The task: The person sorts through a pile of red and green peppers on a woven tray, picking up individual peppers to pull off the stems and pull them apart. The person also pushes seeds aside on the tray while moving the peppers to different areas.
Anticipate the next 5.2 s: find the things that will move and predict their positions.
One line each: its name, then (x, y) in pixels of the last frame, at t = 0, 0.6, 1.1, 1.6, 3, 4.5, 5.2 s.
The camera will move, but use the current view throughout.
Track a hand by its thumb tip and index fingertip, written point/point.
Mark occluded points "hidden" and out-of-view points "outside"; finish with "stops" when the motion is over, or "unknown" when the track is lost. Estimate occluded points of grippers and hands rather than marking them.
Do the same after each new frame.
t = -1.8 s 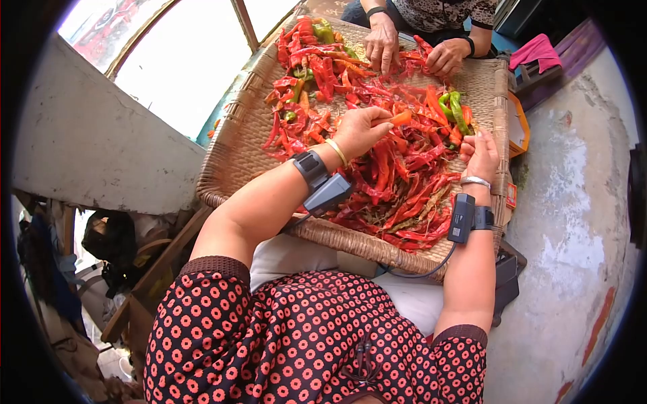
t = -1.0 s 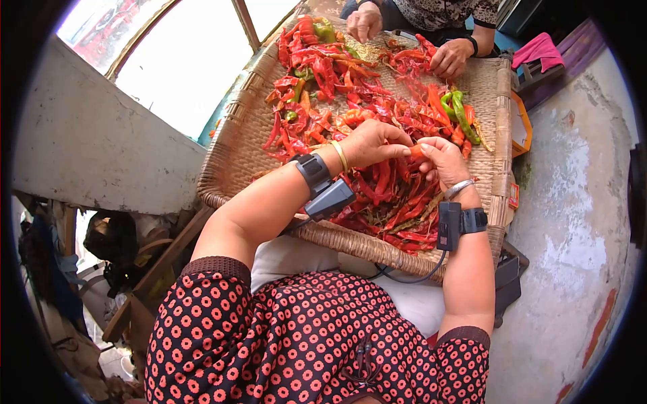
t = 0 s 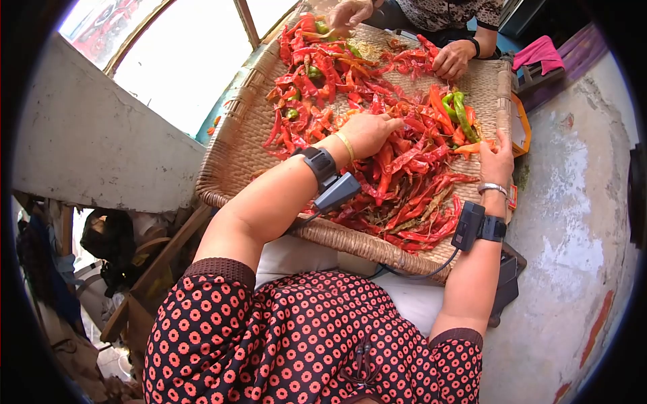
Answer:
long curved orange-red pepper: hidden hidden hidden hidden (410, 121) (399, 139) (494, 137)
left hand: (386, 135)/(398, 126) (382, 145)/(395, 137) (389, 142)/(395, 138) (412, 149)/(400, 150) (403, 130)/(396, 128) (396, 122)/(391, 126) (397, 122)/(397, 125)
right hand: (479, 141)/(494, 128) (411, 169)/(409, 155) (429, 144)/(434, 155) (408, 160)/(411, 167) (421, 140)/(417, 133) (412, 147)/(400, 134) (499, 130)/(491, 126)

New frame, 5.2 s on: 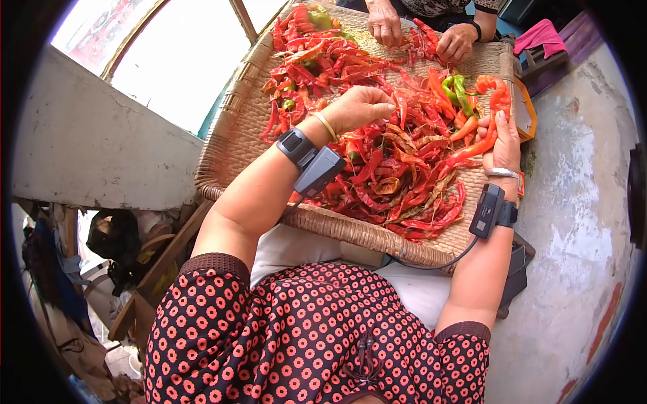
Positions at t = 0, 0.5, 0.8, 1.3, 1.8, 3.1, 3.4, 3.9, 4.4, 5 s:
long curved orange-red pepper: (496, 119) (491, 125) (486, 133) stops
broad glossy red pepper: hidden hidden hidden hidden hidden (340, 82) (325, 36) (373, 32) (479, 89) (434, 91)
left hand: (393, 107)/(394, 110) (389, 117)/(386, 114) (383, 121)/(382, 116) (369, 123)/(367, 119) (369, 165)/(350, 143) (354, 106)/(373, 90) (357, 93)/(370, 80) (397, 134)/(409, 122) (385, 119)/(385, 113) (393, 139)/(400, 127)
right hand: (501, 112)/(493, 107) (484, 124)/(495, 119) (427, 126)/(434, 114) (417, 137)/(412, 129) (427, 123)/(442, 97) (445, 115)/(435, 117) (436, 118)/(429, 113) (437, 107)/(420, 99) (470, 120)/(481, 117) (396, 152)/(401, 128)

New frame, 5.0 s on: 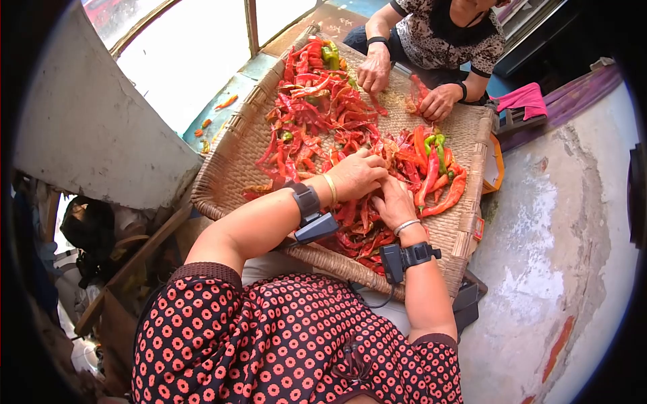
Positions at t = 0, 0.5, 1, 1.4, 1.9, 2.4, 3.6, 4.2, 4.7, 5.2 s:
left hand: (378, 187)/(385, 178) (347, 162)/(346, 160) (335, 156)/(335, 147) (347, 167)/(346, 156) (364, 202)/(364, 193) (364, 215)/(363, 212) (367, 211)/(366, 205) (367, 212)/(365, 205) (373, 202)/(370, 194) (359, 210)/(369, 198)
right hand: (376, 197)/(384, 177) (403, 187)/(409, 169) (397, 194)/(401, 181) (397, 192)/(405, 183) (419, 186)/(419, 191) (411, 187)/(416, 184) (448, 176)/(458, 168) (399, 178)/(403, 168) (422, 167)/(421, 158) (400, 203)/(400, 188)

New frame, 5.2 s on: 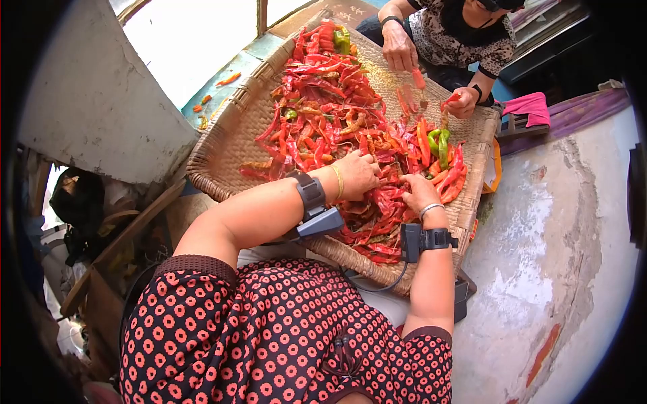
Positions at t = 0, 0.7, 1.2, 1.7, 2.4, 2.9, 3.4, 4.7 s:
left hand: (360, 196)/(371, 185) (356, 160)/(351, 152) (397, 219)/(407, 203) (394, 226)/(384, 222) (372, 191)/(368, 179) (367, 190)/(361, 177) (369, 190)/(365, 178) (357, 169)/(353, 157)
right hand: (401, 194)/(402, 179) (421, 190)/(421, 192) (460, 135)/(447, 132) (432, 155)/(427, 155) (420, 228)/(417, 217) (409, 225)/(415, 219) (393, 160)/(392, 156) (389, 189)/(393, 175)

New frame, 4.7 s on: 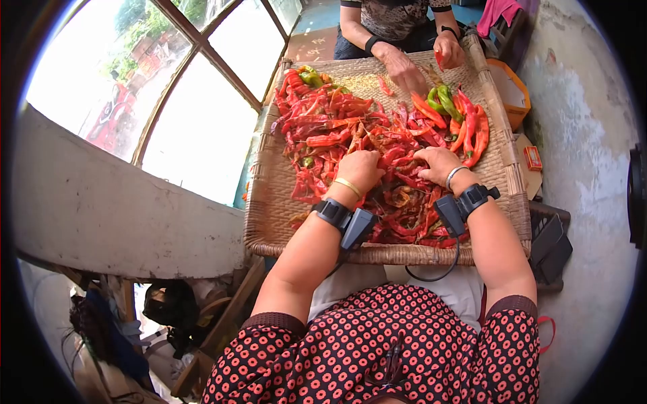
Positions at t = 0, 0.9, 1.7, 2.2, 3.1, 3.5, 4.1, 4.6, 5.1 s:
left hand: (381, 172)/(373, 165) (386, 180)/(376, 173) (380, 149)/(368, 155) (398, 153)/(396, 159) (394, 181)/(385, 172) (386, 170)/(380, 164) (384, 156)/(381, 156) (401, 169)/(403, 169) (380, 165)/(372, 163)
right hand: (420, 172)/(417, 158) (419, 179)/(415, 167) (428, 176)/(433, 180) (401, 176)/(405, 178) (422, 174)/(425, 162) (430, 176)/(429, 173) (433, 121)/(425, 121) (410, 164)/(406, 162) (442, 119)/(437, 110)

